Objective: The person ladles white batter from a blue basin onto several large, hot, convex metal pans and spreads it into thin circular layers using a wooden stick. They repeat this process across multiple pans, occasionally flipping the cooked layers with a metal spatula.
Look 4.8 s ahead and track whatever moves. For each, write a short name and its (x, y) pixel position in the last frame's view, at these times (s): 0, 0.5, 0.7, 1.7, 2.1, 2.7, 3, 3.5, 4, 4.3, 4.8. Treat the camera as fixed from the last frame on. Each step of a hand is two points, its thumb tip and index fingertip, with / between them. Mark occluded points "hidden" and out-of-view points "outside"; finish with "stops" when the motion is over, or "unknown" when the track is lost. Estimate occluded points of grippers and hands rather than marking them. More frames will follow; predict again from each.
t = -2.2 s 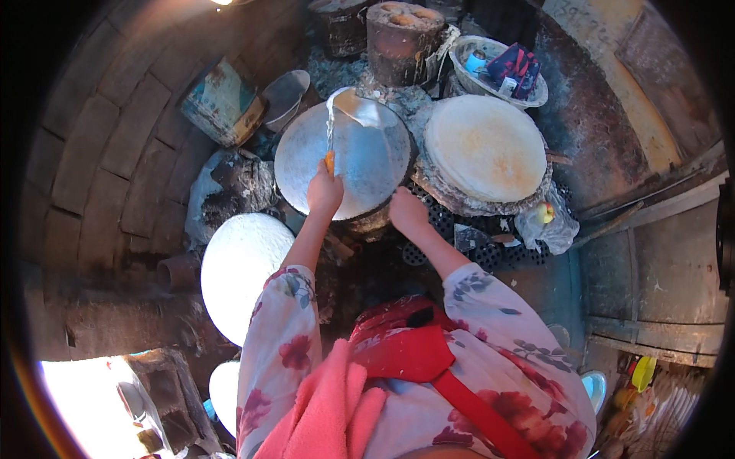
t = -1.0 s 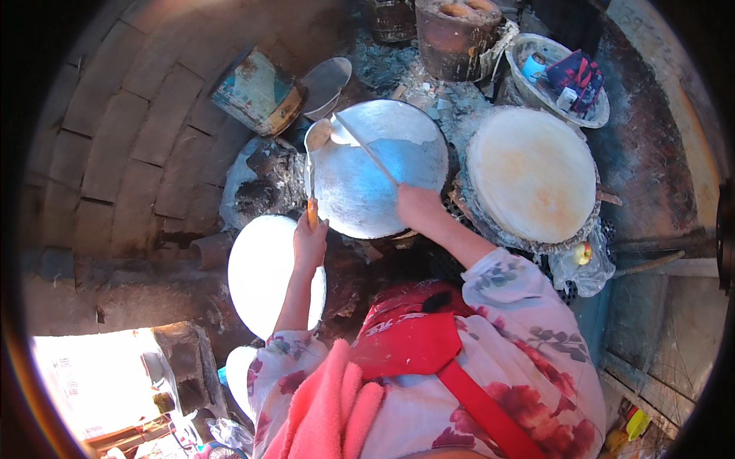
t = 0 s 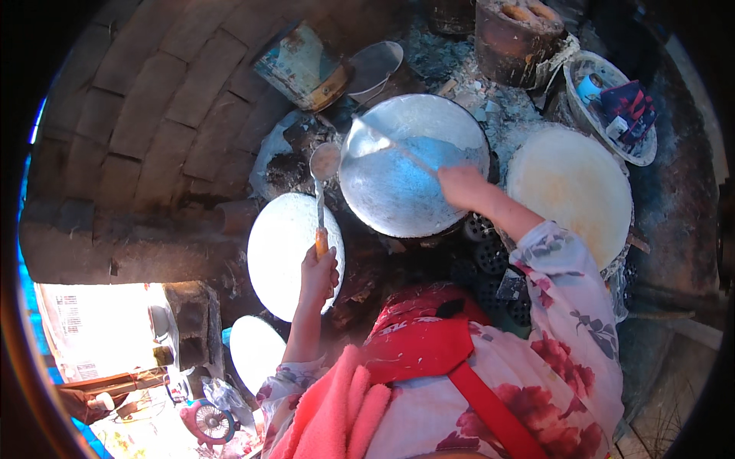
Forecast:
metal ladle with orange handle: (320, 209) (318, 222) (315, 234) (350, 261) (353, 265) (350, 265) (359, 254) (362, 223) (304, 252) (295, 277) (294, 287)
long flat wooden spreading stick: (397, 147) (387, 170) (412, 172) (427, 207) (435, 227) (505, 152) (493, 121) (502, 115) (378, 231) (382, 225) (412, 229)
left hand: (333, 253)/(330, 249) (331, 262)/(330, 259) (331, 272)/(329, 269) (372, 310)/(363, 299) (374, 314)/(367, 302) (368, 312)/(362, 298) (371, 307)/(357, 289) (366, 287)/(348, 262) (324, 308)/(318, 289) (314, 327)/(310, 311) (308, 335)/(309, 320)
right hand: (451, 186)/(451, 183) (447, 190)/(447, 187) (464, 182)/(466, 179) (486, 220)/(491, 216) (485, 272)/(493, 270) (506, 219)/(507, 223) (508, 190)/(500, 196) (496, 156)/(494, 167) (396, 259)/(401, 268) (400, 276)/(400, 281) (419, 282)/(417, 288)

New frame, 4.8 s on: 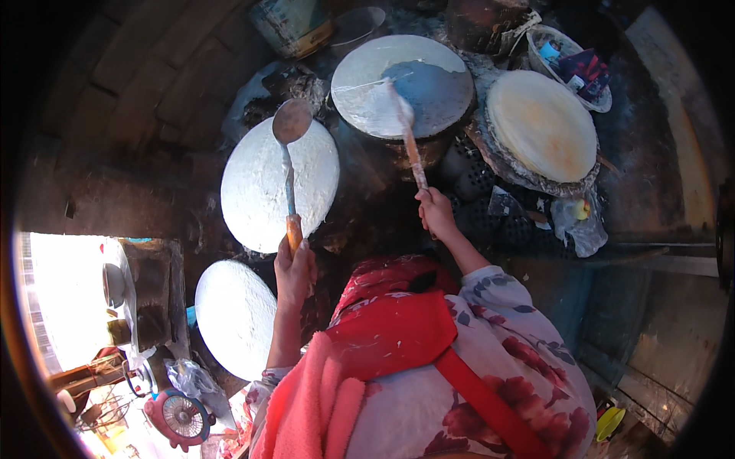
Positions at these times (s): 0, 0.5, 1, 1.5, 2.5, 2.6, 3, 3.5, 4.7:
metal ladle with orange handle: (289, 184) (313, 170) (331, 156) (349, 138) (341, 146) (346, 143) (354, 143) (349, 140) (331, 132)
long flat wooden spreading stick: (409, 138) (420, 141) (419, 146) (449, 126) (474, 109) (450, 104) (428, 96) (447, 93) (412, 90)
left hand: (304, 243)/(303, 229) (318, 224)/(321, 213) (335, 202)/(339, 200) (348, 185)/(352, 186) (344, 188)/(348, 185) (347, 186)/(352, 184) (352, 184)/(360, 182) (354, 182)/(358, 183) (342, 154)/(344, 162)
right hand: (417, 192)/(414, 200) (430, 194)/(432, 202) (459, 192)/(460, 196) (474, 175)/(475, 183) (473, 150)/(476, 154) (458, 152)/(461, 155) (449, 152)/(451, 152) (457, 132)/(460, 136) (420, 148)/(426, 153)

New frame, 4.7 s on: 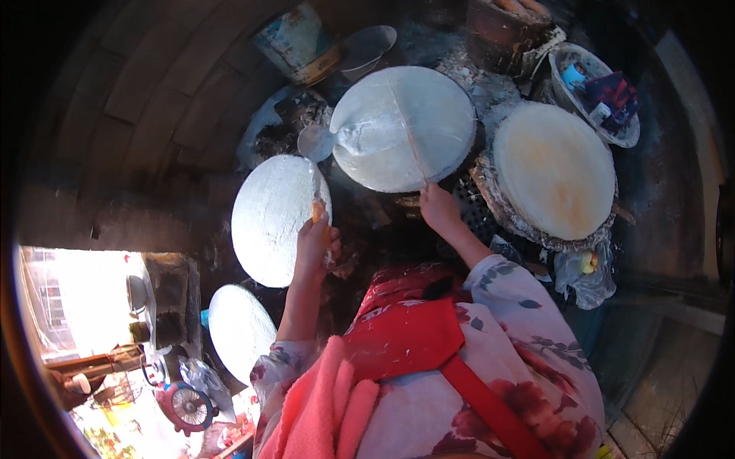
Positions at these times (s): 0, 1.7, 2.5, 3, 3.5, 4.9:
metal ladle with orange handle: (317, 189) (299, 318) (315, 401) outside outside (340, 432)
long flat wooden spreading stick: (409, 133) (384, 187) (418, 182) (308, 439) outside (250, 275)
large thin cooked pancake: hidden (297, 434) (297, 434) (297, 434) (297, 434) (365, 328)
left hand: (326, 213)/(330, 218) (319, 354)/(324, 337) (346, 409)/(349, 400) outside/(396, 456) (484, 451)/(475, 450) (360, 447)/(364, 438)
right hand: (413, 197)/(421, 202) (436, 201)/(447, 201) (454, 212)/(460, 209) (313, 397)/(307, 400) (332, 436)/(326, 437) (341, 318)/(344, 299)

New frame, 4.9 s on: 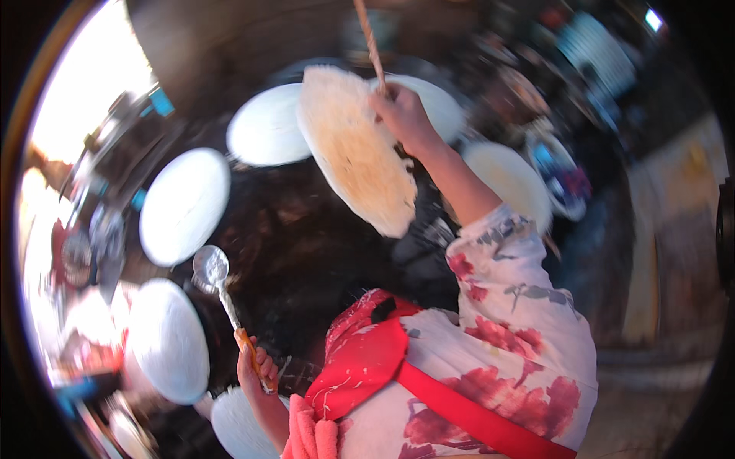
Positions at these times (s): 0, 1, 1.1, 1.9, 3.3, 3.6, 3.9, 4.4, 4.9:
metal ladle with orange handle: (231, 312) (300, 254) (294, 266) outside outside outside outside outside (221, 456)
long flat wooden spreading stick: (369, 37) (546, 169) (462, 142) (363, 335) (321, 421) (298, 400) (275, 353) (261, 275) (235, 287)
large thin cooked pancake: (356, 151) (511, 187) (511, 187) hidden hidden hidden hidden hidden hidden
left hand: (243, 346)/(251, 337) (298, 296)/(314, 290) (299, 312)/(314, 303) outside outside outside outside outside outside
right hand: (377, 96)/(377, 98) (526, 223)/(525, 231) (470, 216)/(472, 221) (386, 290)/(384, 280) (343, 371)/(346, 368) (338, 357)/(341, 351) (332, 331)/(337, 326) (303, 291)/(309, 288) (244, 300)/(252, 301)

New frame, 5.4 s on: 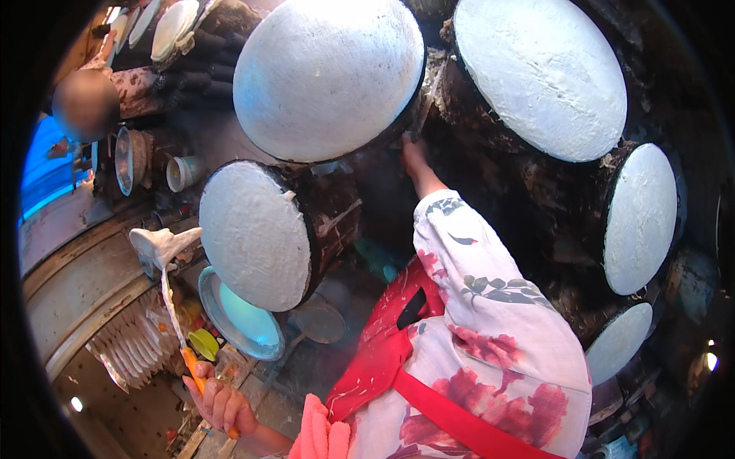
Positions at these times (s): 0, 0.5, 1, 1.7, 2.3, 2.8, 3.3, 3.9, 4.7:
metal ladle with orange handle: (173, 316) (175, 372) (214, 372) (211, 373) (178, 299) (346, 48) (289, 48) (243, 86) (228, 129)
long flat wooden spreading stick: (424, 106) (441, 127) (455, 214) (458, 225) (425, 142) (415, 56) (369, 45) (373, 17) (311, 34)
left hand: (186, 379)/(196, 372) (191, 413)/(198, 413) (216, 386)/(222, 384) (236, 379)/(240, 375) (189, 325)/(211, 306) (366, 99)/(349, 83) (310, 99)/(282, 79) (270, 129)/(247, 113) (255, 177)/(235, 160)
right hand: (405, 133)/(404, 138) (429, 164)/(435, 170) (454, 253)/(457, 259) (459, 272)/(458, 274) (434, 213)/(432, 209) (430, 122)/(431, 118) (395, 105)/(397, 103) (397, 84)/(401, 80) (375, 71)/(379, 73)

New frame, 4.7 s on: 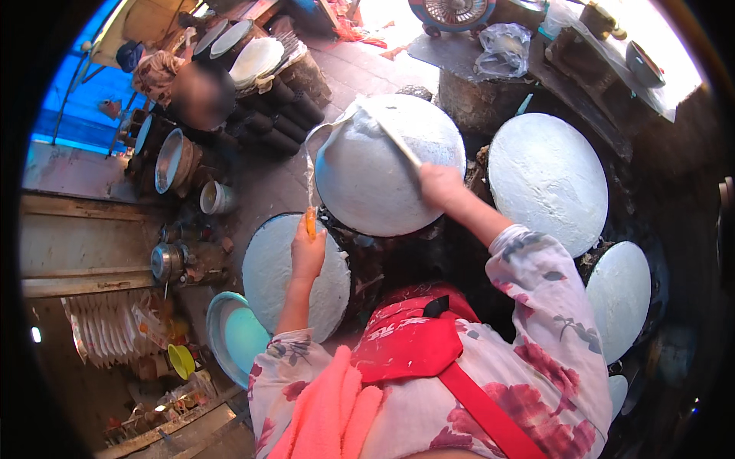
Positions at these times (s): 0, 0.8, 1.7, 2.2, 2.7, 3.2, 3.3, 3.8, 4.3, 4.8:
metal ladle with orange handle: (310, 187) (297, 224) (299, 260) (324, 274) (372, 246) (273, 282) (278, 279) (286, 275) (310, 267) (336, 269)
long flat wooden spreading stick: (390, 135) (367, 146) (360, 182) (402, 183) (455, 210) (419, 229) (377, 251) (406, 222) (422, 208) (432, 192)
left hand: (321, 232)/(307, 213) (316, 269)/(306, 258) (323, 299)/(315, 292) (342, 319)/(327, 304) (367, 299)/(353, 273) (298, 326)/(293, 310) (298, 325)/(295, 310) (300, 318)/(300, 303) (317, 308)/(319, 299) (338, 312)/(339, 304)
right hand: (429, 178)/(431, 179) (430, 174)/(430, 172) (433, 183)/(432, 181) (472, 196)/(475, 195) (478, 278)/(478, 284) (430, 284)/(426, 292) (408, 284)/(410, 287) (429, 270)/(432, 273) (447, 260)/(450, 265) (460, 238)/(465, 240)

